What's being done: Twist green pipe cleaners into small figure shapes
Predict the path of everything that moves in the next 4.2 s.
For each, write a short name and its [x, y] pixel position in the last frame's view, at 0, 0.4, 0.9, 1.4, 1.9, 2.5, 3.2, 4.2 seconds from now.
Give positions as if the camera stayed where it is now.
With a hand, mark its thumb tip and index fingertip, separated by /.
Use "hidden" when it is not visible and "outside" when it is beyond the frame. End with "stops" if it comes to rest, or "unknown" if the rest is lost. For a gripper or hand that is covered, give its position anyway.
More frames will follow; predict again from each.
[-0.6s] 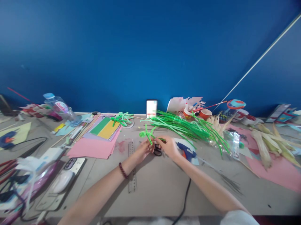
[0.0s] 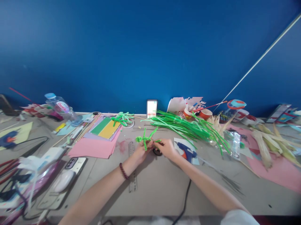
green pipe cleaner figure: [147, 139] [148, 139] [151, 134] [148, 142] [149, 142] [148, 138] [150, 136] [147, 139]

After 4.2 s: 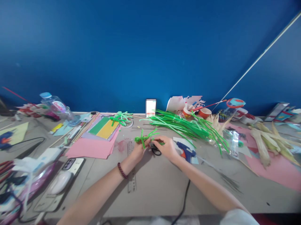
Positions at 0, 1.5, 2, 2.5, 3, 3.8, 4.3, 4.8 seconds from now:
green pipe cleaner figure: [146, 139] [147, 139] [149, 141] [150, 139] [148, 140] [151, 136] [147, 140] [149, 140]

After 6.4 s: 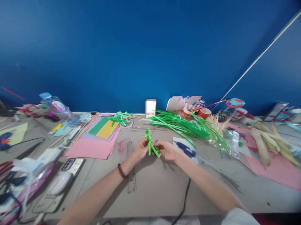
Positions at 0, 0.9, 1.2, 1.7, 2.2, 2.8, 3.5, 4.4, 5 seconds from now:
green pipe cleaner figure: [150, 142] [145, 141] [145, 142] [147, 142] [149, 137] [148, 139] [148, 138] [151, 141] [150, 142]
left hand: [154, 144]/[152, 143] [152, 141]/[151, 145] [152, 141]/[151, 143] [153, 142]/[153, 143] [159, 147]/[157, 150] [153, 142]/[149, 144] [152, 140]/[149, 144] [154, 142]/[151, 144] [153, 142]/[151, 142]
right hand: [154, 144]/[155, 147] [154, 146]/[151, 146] [155, 142]/[155, 142] [154, 143]/[153, 143] [159, 141]/[154, 140] [155, 144]/[152, 143] [154, 142]/[152, 141] [155, 144]/[155, 145] [153, 142]/[153, 145]

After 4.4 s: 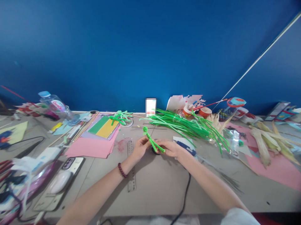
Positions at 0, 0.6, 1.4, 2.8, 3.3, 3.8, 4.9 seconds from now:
green pipe cleaner figure: [151, 140] [149, 141] [147, 136] [149, 134] [147, 135] [148, 130] [144, 133]
left hand: [154, 142]/[151, 143] [153, 142]/[151, 141] [151, 139]/[149, 139] [152, 139]/[153, 139] [152, 138]/[155, 138] [148, 136]/[153, 136] [148, 137]/[148, 139]
right hand: [155, 143]/[155, 144] [153, 141]/[153, 144] [153, 140]/[152, 140] [153, 140]/[151, 139] [151, 141]/[150, 144] [152, 141]/[150, 143] [151, 145]/[152, 148]

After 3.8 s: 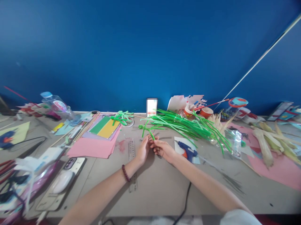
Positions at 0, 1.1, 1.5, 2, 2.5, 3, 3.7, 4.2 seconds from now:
green pipe cleaner figure: [149, 131] [145, 133] [143, 134] [143, 133] [139, 131] [139, 132] [145, 139] [144, 140]
black-handled scissors: [156, 150] [156, 150] [156, 150] [156, 150] [156, 147] [165, 137] [164, 139] [162, 140]
left hand: [149, 136]/[154, 136] [149, 137]/[149, 139] [149, 137]/[148, 139] [148, 136]/[146, 137] [145, 133]/[144, 134] [146, 133]/[145, 134] [151, 141]/[150, 141] [153, 143]/[152, 145]
right hand: [153, 141]/[151, 143] [153, 145]/[153, 148] [153, 145]/[153, 148] [156, 143]/[155, 147] [159, 149]/[160, 149] [159, 142]/[161, 143] [158, 143]/[160, 141] [155, 146]/[160, 144]

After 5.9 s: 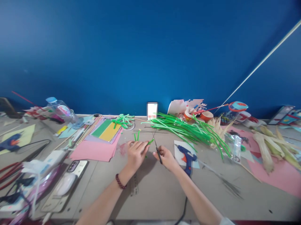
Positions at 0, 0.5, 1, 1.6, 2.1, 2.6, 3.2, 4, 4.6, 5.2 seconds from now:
green pipe cleaner figure: [139, 142] [139, 142] [139, 143] [139, 143] [139, 144] [149, 149] [152, 146] [155, 149] [154, 144] [153, 144]
black-handled scissors: [157, 149] [157, 149] [157, 150] [156, 150] [157, 149] [158, 148] [162, 146] [160, 149] [167, 143] [174, 140]
left hand: [147, 146]/[149, 143] [147, 145]/[149, 144] [147, 146]/[149, 144] [147, 145]/[149, 144] [147, 146]/[149, 144] [143, 141]/[144, 141] [143, 141]/[143, 139] [148, 152]/[150, 147] [147, 145]/[146, 141] [151, 149]/[151, 147]
right hand: [152, 154]/[158, 154] [152, 155]/[159, 156] [152, 155]/[158, 156] [152, 154]/[160, 158] [153, 153]/[161, 159] [153, 152]/[156, 152] [154, 154]/[158, 150] [153, 157]/[155, 151] [158, 147]/[163, 145] [167, 141]/[167, 142]

